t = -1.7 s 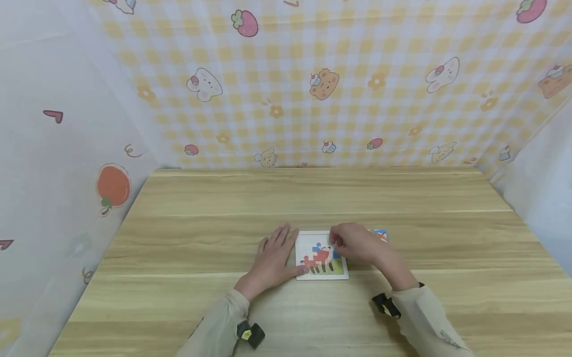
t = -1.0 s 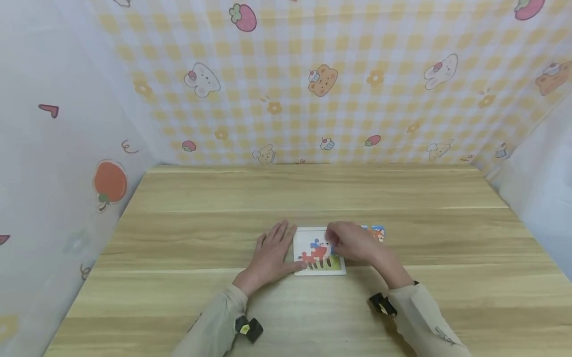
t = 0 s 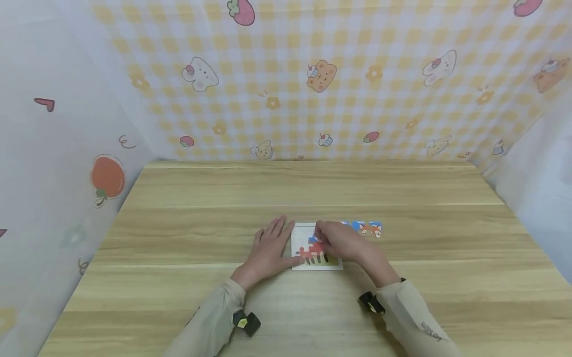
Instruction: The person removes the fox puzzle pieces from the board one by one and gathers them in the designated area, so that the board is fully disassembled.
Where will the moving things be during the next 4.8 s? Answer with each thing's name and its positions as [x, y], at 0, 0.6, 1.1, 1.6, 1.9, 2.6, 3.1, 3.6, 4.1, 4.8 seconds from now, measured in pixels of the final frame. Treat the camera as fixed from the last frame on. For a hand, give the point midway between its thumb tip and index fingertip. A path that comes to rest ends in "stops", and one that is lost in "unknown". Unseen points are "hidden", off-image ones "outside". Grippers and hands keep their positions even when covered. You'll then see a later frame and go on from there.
red and blue fox body puzzle piece: [316, 246] [315, 246] [315, 246] [314, 246] [314, 247] [314, 246] [320, 243] [360, 241] [367, 250] [367, 250]
right hand: [316, 244] [316, 246] [315, 247] [315, 246] [315, 246] [314, 243] [324, 235] [365, 235] [371, 244] [369, 242]

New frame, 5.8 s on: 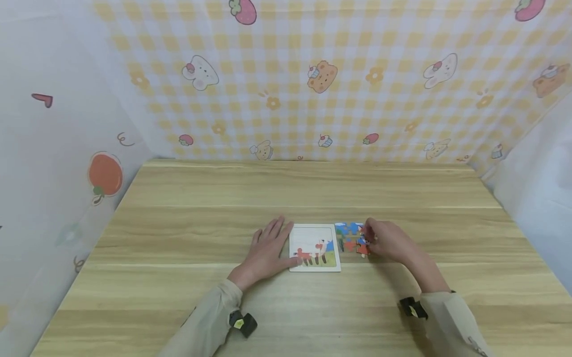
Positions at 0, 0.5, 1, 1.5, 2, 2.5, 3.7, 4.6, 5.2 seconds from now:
blue and white fox chest puzzle piece: [326, 246] [326, 246] [326, 246] [326, 246] [326, 246] [326, 246] [327, 247] [331, 243] [370, 236]
right hand: [367, 242] [366, 243] [363, 243] [360, 245] [355, 240] [335, 243] [330, 249] [333, 245] [374, 237]

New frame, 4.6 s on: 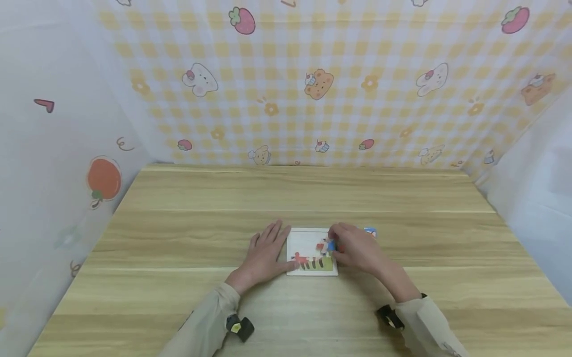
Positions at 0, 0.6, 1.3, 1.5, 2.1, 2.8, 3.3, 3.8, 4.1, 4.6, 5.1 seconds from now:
blue and white fox chest puzzle piece: [327, 246] [366, 238] [377, 248] stops
right hand: [330, 248] [370, 239] [379, 251] [378, 253] [378, 253] [359, 255] [309, 262] [301, 265] stops

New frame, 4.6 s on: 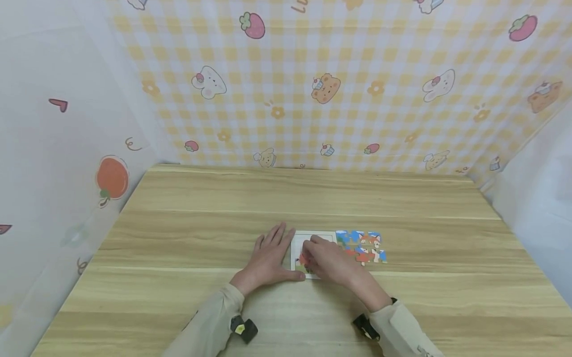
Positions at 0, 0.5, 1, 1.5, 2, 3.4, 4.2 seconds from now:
red and green corner puzzle piece: [302, 264] [302, 262] [317, 250] [348, 255] [351, 268] [350, 271] hidden
right hand: [303, 266] [303, 265] [319, 254] [350, 257] [356, 268] [354, 270] [327, 268]

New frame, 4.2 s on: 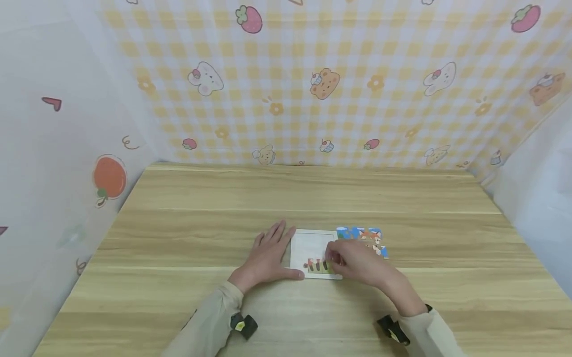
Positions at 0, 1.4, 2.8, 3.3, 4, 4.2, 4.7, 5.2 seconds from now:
green fox legs puzzle piece: [316, 266] [314, 266] [315, 265] [314, 265] [359, 254] [368, 257] [370, 268] [368, 268]
right hand: [327, 265] [321, 264] [324, 265] [321, 266] [368, 255] [376, 259] [378, 270] [377, 270]

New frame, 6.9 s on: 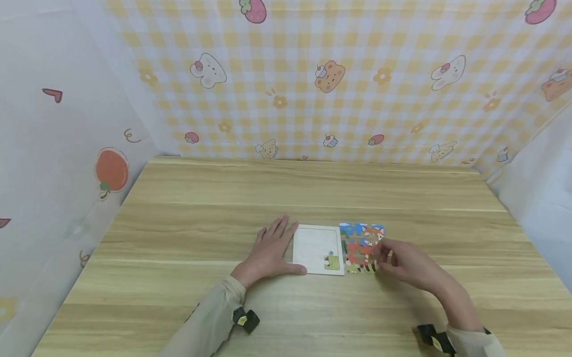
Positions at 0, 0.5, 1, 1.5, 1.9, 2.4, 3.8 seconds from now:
green grass corner puzzle piece: [333, 262] [333, 262] [332, 262] [332, 261] [332, 261] [351, 253] [385, 265]
right hand: [376, 264] [343, 263] [329, 264] [332, 262] [329, 264] [352, 255] [395, 268]

